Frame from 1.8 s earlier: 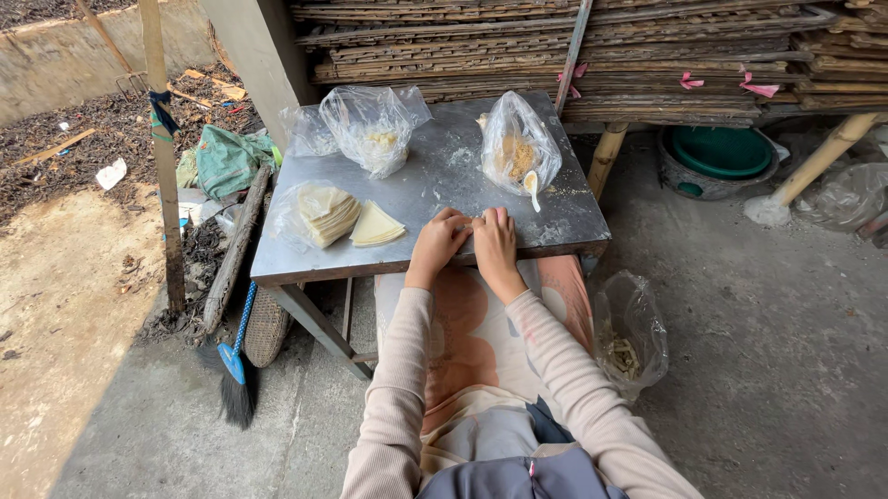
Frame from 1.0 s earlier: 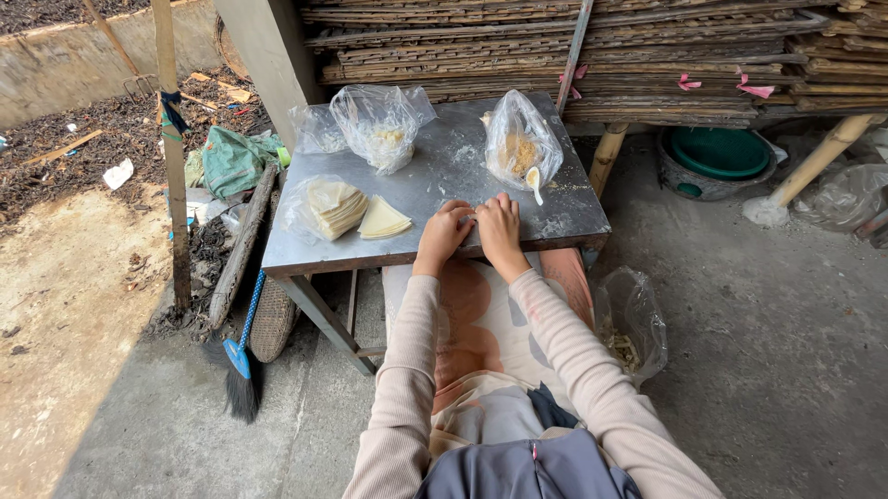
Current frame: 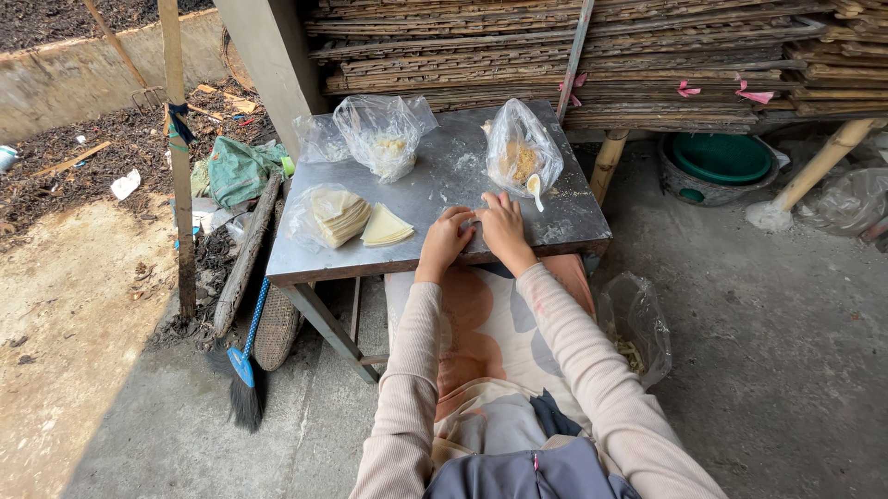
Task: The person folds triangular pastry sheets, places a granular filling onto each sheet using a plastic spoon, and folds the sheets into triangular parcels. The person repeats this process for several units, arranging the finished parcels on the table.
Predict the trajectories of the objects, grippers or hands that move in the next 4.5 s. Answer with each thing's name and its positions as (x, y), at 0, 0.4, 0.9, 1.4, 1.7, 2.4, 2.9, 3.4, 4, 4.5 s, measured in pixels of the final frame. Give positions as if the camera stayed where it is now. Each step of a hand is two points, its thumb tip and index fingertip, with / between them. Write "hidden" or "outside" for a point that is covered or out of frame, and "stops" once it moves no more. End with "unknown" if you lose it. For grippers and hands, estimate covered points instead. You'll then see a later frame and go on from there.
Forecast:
small rolled pastry parcel: (475, 218) (476, 212) (608, 260) hidden hidden hidden hidden hidden hidden hidden
left hand: (474, 228)/(473, 213) (472, 224)/(473, 209) (459, 218)/(460, 215) (463, 219)/(466, 215) (463, 222)/(462, 219) (326, 295)/(291, 275) (392, 261)/(387, 247) (529, 336)/(551, 343) (457, 300)/(468, 308) (460, 374)/(473, 389)
right hand: (482, 218)/(474, 210) (482, 212)/(468, 195) (604, 259)/(612, 251) (633, 314)/(650, 291) (618, 309)/(624, 287) (631, 294)/(631, 282) (584, 335)/(559, 323) (641, 315)/(627, 298) (613, 305)/(601, 291) (621, 317)/(611, 300)

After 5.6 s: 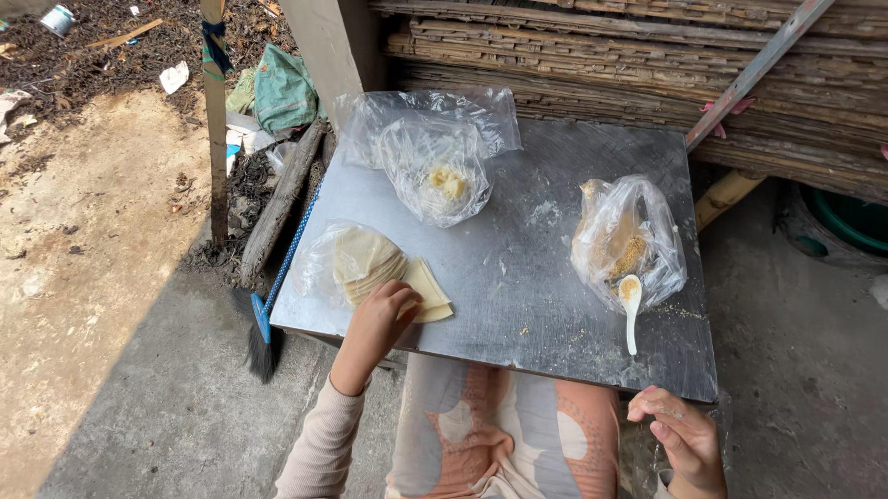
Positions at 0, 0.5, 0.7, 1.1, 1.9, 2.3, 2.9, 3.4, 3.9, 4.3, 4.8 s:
triangular pastry sheet: hidden hidden hidden hidden hidden (509, 323) (513, 229) (512, 227) (523, 220) stops
triangular pastry sheet: hidden hidden hidden hidden hidden hidden (478, 310) (479, 305) (485, 271) (513, 241) (516, 233)
left hand: (418, 310)/(418, 300) (413, 289)/(408, 284) (419, 281)/(416, 278) (476, 318)/(476, 318) (513, 331)/(514, 331) (509, 331)/(508, 330) (470, 312)/(473, 312) (474, 308)/(476, 308) (468, 300)/(473, 303) (467, 307)/(473, 311) (473, 311)/(475, 315)
right hand: (656, 424)/(643, 403) (637, 388)/(625, 375) (562, 373)/(553, 361) (476, 328)/(487, 313) (519, 336)/(519, 326) (514, 342)/(512, 336) (531, 245)/(534, 238) (514, 259)/(519, 246) (492, 268)/(492, 266) (518, 266)/(514, 261) (489, 330)/(494, 288)

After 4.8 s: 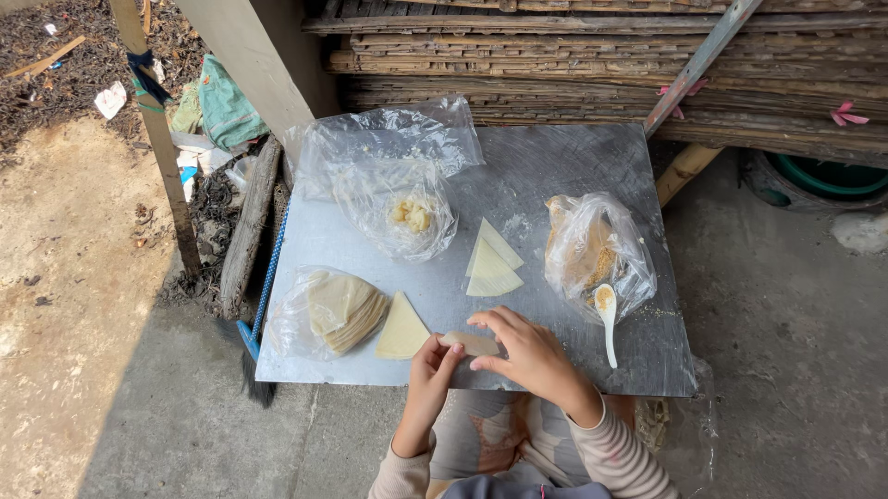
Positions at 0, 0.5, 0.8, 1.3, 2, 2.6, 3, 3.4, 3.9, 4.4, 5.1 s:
triangular pastry sheet: (470, 344) (501, 285) (486, 303) (489, 295) (496, 302) stops
triangular pastry sheet: hidden hidden hidden hidden hidden (525, 277) (548, 331) (533, 334) (502, 307) (497, 329) (499, 331)
triangular pastry sheet: hidden hidden hidden hidden hidden hidden (407, 327) (407, 327) (407, 327) (409, 327) (462, 356)
left hand: (460, 344)/(462, 345) (426, 352)/(415, 332) (422, 347)/(414, 334) (431, 349)/(416, 337) (412, 339)/(410, 335) (481, 330)/(479, 312) (478, 321)/(486, 313) (484, 322)/(493, 311) (441, 343)/(438, 317) (429, 353)/(417, 339) (451, 357)/(446, 351)
right hand: (478, 367)/(477, 322) (507, 294)/(506, 282) (504, 314)/(498, 299) (503, 318)/(503, 303) (476, 345)/(479, 316) (527, 299)/(531, 291) (562, 330)/(553, 326) (552, 335)/(543, 333) (504, 328)/(505, 319) (491, 362)/(491, 348) (463, 388)/(475, 361)

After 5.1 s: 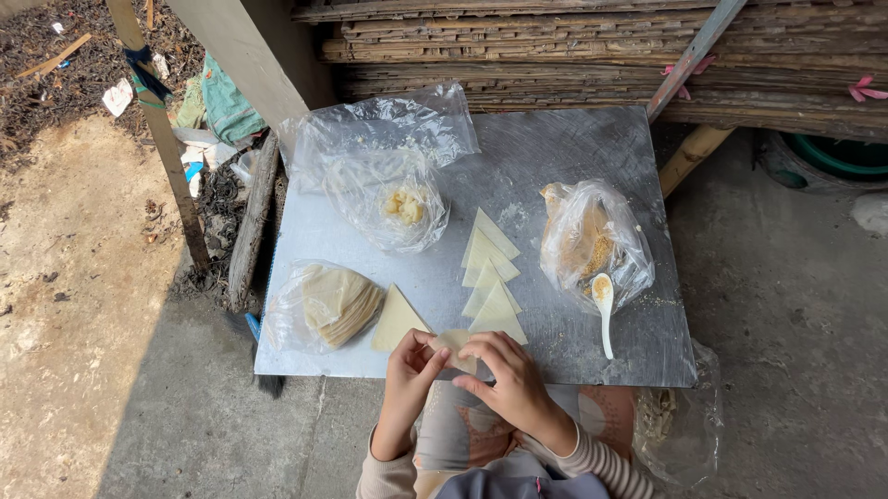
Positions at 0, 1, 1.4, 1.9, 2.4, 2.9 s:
triangular pastry sheet: (455, 348) (496, 347) stops
left hand: (445, 349)/(440, 343) (424, 343)/(416, 333) (416, 334)/(411, 325) (422, 336)/(425, 323) (410, 328)/(414, 315) (393, 326)/(392, 325)
right hand: (456, 379)/(467, 353) (500, 380)/(497, 366) (520, 374)/(514, 361) (523, 384)/(514, 373) stops

